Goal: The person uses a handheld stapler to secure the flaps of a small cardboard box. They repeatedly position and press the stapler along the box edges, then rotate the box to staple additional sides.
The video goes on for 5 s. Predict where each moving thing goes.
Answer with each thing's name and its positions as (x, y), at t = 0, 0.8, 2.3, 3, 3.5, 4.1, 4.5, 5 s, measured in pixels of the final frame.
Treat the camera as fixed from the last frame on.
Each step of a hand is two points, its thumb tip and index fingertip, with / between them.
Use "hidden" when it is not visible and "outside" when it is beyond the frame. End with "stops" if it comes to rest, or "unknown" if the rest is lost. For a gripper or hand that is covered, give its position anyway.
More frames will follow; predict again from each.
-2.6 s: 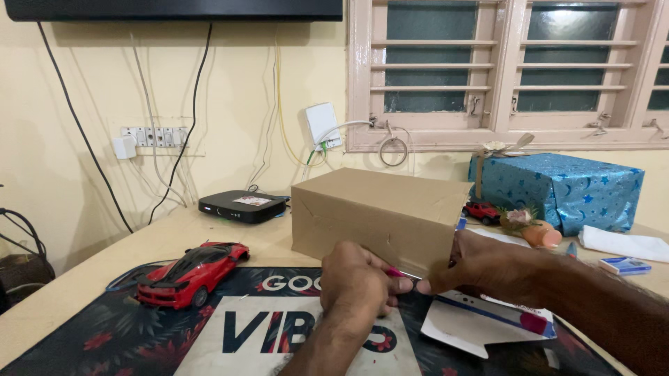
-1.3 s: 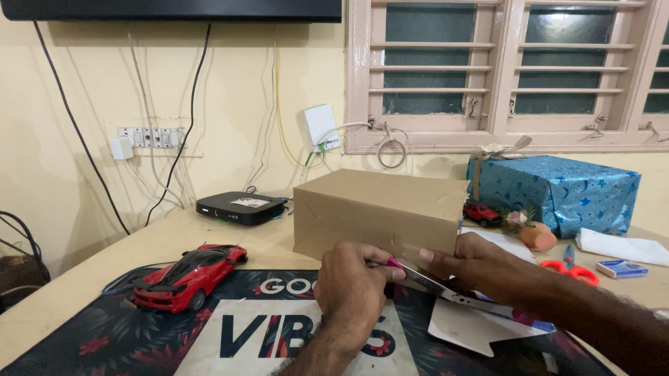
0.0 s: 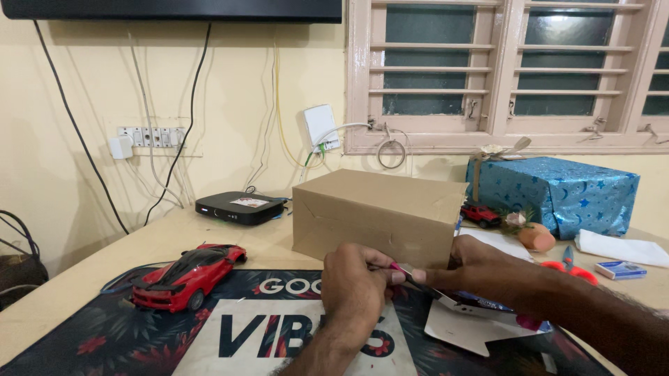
pink and metal stapler: (452, 299) (456, 296) (432, 286) (435, 288) (460, 295) (459, 294) (449, 290) (442, 286)
left hand: (397, 273)/(393, 271) (398, 272)/(394, 271) (370, 272)/(364, 265) (378, 275)/(371, 268) (406, 281)/(398, 275) stops
right hand: (407, 276)/(418, 278) (407, 283)/(415, 265) (408, 282)/(418, 237) (410, 283)/(418, 246) (415, 289)/(417, 247) (411, 289)/(416, 247) (480, 315)/(477, 295) (462, 271)/(455, 265)

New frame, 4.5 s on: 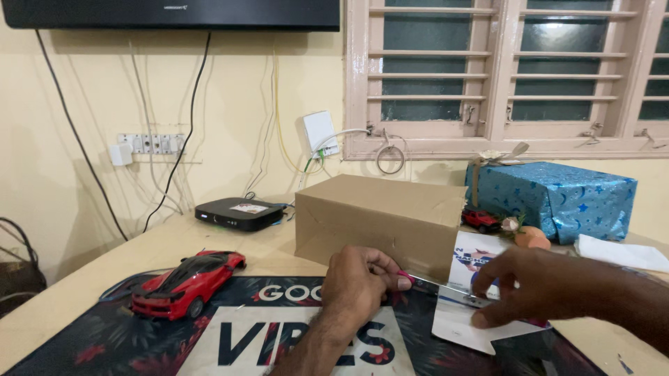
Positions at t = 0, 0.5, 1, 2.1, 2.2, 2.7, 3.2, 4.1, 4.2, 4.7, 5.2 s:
pink and metal stapler: (452, 294) (444, 290) (422, 280) (419, 280) (418, 281) (422, 282) (450, 290) (481, 273) (480, 274) (469, 286) (470, 292)
left hand: (406, 284)/(397, 280) (405, 286)/(395, 278) (408, 280)/(399, 278) (400, 276)/(399, 276) (401, 271)/(400, 273) (407, 281)/(402, 277) (408, 289)/(396, 277) (399, 275)/(391, 275) (399, 276)/(392, 277) (430, 281)/(423, 276) (397, 269)/(392, 274)
right hand: (483, 319)/(479, 299) (464, 275)/(457, 269) (434, 294)/(427, 277) (408, 292)/(421, 289) (410, 293)/(422, 290) (418, 297)/(428, 285) (456, 302)/(443, 287) (465, 258)/(474, 257) (467, 248)/(483, 249) (453, 265)/(457, 273) (463, 263)/(463, 278)

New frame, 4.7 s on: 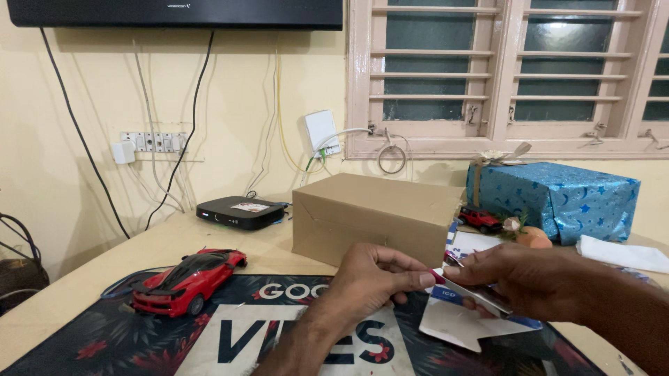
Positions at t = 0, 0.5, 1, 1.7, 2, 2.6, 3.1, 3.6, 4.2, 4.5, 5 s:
pink and metal stapler: (468, 286) (470, 291) (463, 286) (456, 285) (461, 283) (459, 268) (449, 261) (476, 272) (464, 288) (457, 255) (486, 196)
left hand: (429, 281)/(423, 276) (397, 269)/(391, 273) (409, 270)/(398, 273) (408, 273)/(401, 275) (408, 270)/(400, 272) (432, 266)/(425, 269) (433, 270)/(435, 273) (459, 293)/(443, 288) (468, 273)/(448, 255) (446, 243)/(439, 245) (514, 198)/(456, 224)
right hand: (452, 265)/(457, 273) (463, 263)/(463, 278) (457, 257)/(454, 269) (452, 261)/(453, 270) (455, 260)/(459, 269) (459, 248)/(456, 253) (452, 258)/(453, 251) (476, 248)/(481, 253) (467, 259)/(468, 279) (451, 249)/(452, 271) (499, 171)/(493, 165)

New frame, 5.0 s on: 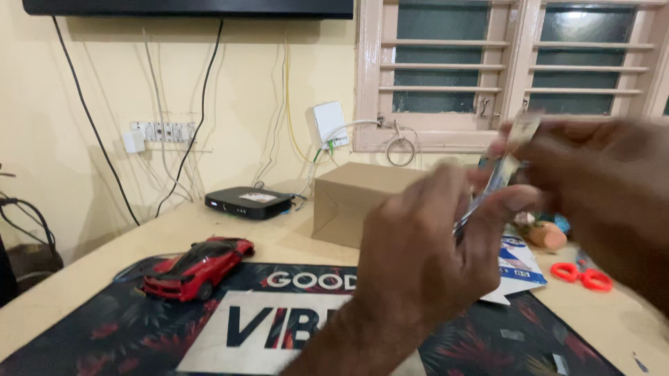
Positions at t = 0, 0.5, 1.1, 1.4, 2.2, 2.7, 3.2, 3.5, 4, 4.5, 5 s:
brown cardboard box: (376, 204) (376, 204) (390, 203) (391, 205) (398, 211) (398, 213) (399, 214) (399, 215) (400, 212) (402, 210) (405, 206)
pink and metal stapler: (497, 178) (508, 226) (470, 255) (452, 248) (457, 253) (449, 254) (449, 258) (449, 259) (448, 256) (448, 260) (446, 255)
left hand: (528, 175)/(464, 205) (442, 185)/(424, 209) (395, 229)/(394, 192) (390, 218)/(369, 175) (342, 221)/(312, 204) (339, 224)/(309, 206) (345, 227)/(308, 207) (345, 228)/(308, 207) (352, 224)/(301, 200) (439, 271)/(409, 189) (440, 254)/(423, 197)
right hand: (510, 153)/(504, 147) (495, 228)/(488, 241) (467, 234)/(465, 245) (461, 229)/(448, 235) (454, 250)/(450, 236) (447, 256)/(447, 262) (446, 258)/(446, 261) (447, 259)/(446, 262) (443, 254)/(442, 256) (443, 255)/(446, 262) (443, 252)/(436, 253)

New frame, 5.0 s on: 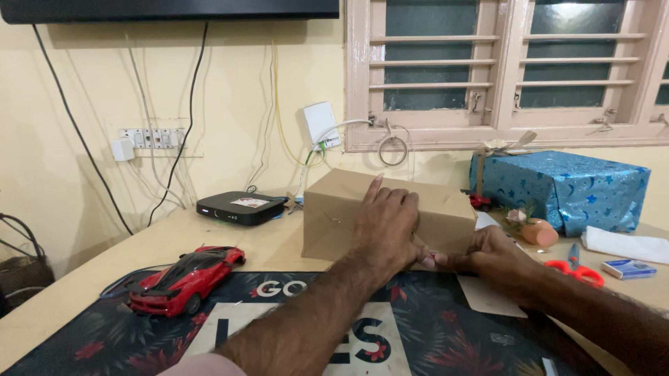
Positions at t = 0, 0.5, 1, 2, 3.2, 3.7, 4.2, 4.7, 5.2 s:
brown cardboard box: (388, 219) (385, 221) (385, 218) (367, 219) (349, 234) (343, 243) (355, 252) (378, 233) (377, 236)
pink and metal stapler: (437, 261) (479, 257) (490, 203) (466, 198) (421, 185) (476, 231) (512, 183) (263, 274) (367, 232)
left hand: (431, 261)/(412, 204) (393, 261)/(384, 178) (332, 230)/(305, 214) (312, 214)/(279, 195) (325, 201)/(296, 199) (260, 194)/(265, 208) (290, 198)/(273, 181) (307, 186)/(310, 193) (321, 254)/(320, 218)
right hand: (433, 259)/(427, 260) (479, 252)/(475, 249) (451, 211)/(459, 223) (427, 213)/(438, 223) (383, 206)/(375, 207) (450, 234)/(461, 247) (473, 204)/(492, 205) (265, 304)/(271, 235) (317, 254)/(328, 257)

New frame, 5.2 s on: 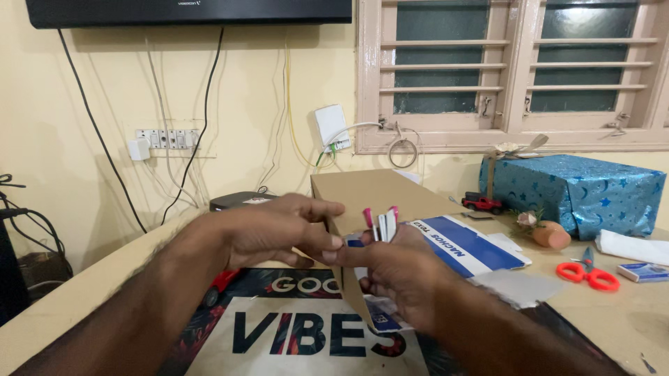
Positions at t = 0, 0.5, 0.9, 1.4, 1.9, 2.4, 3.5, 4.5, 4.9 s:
brown cardboard box: (392, 232) (386, 229) (392, 226) (388, 223) (393, 226) (400, 226) (405, 217) (418, 227) (419, 227)
pink and metal stapler: (383, 228) (402, 223) (389, 300) (369, 262) (390, 206) (372, 192) (368, 197) (399, 192) (407, 194)
left hand: (338, 248)/(335, 214) (373, 324)/(335, 207) (364, 325)/(342, 211) (366, 298)/(344, 214) (364, 262)/(342, 213) (359, 238)/(338, 217) (409, 252)/(377, 231) (406, 223)/(375, 208) (409, 231)/(382, 212)
right hand: (333, 248)/(344, 251) (358, 224)/(376, 229) (366, 362)/(332, 260) (377, 297)/(363, 262) (360, 239)/(383, 214) (365, 230)/(361, 209) (367, 213)/(348, 196) (396, 217)/(403, 212) (406, 217)/(399, 214)

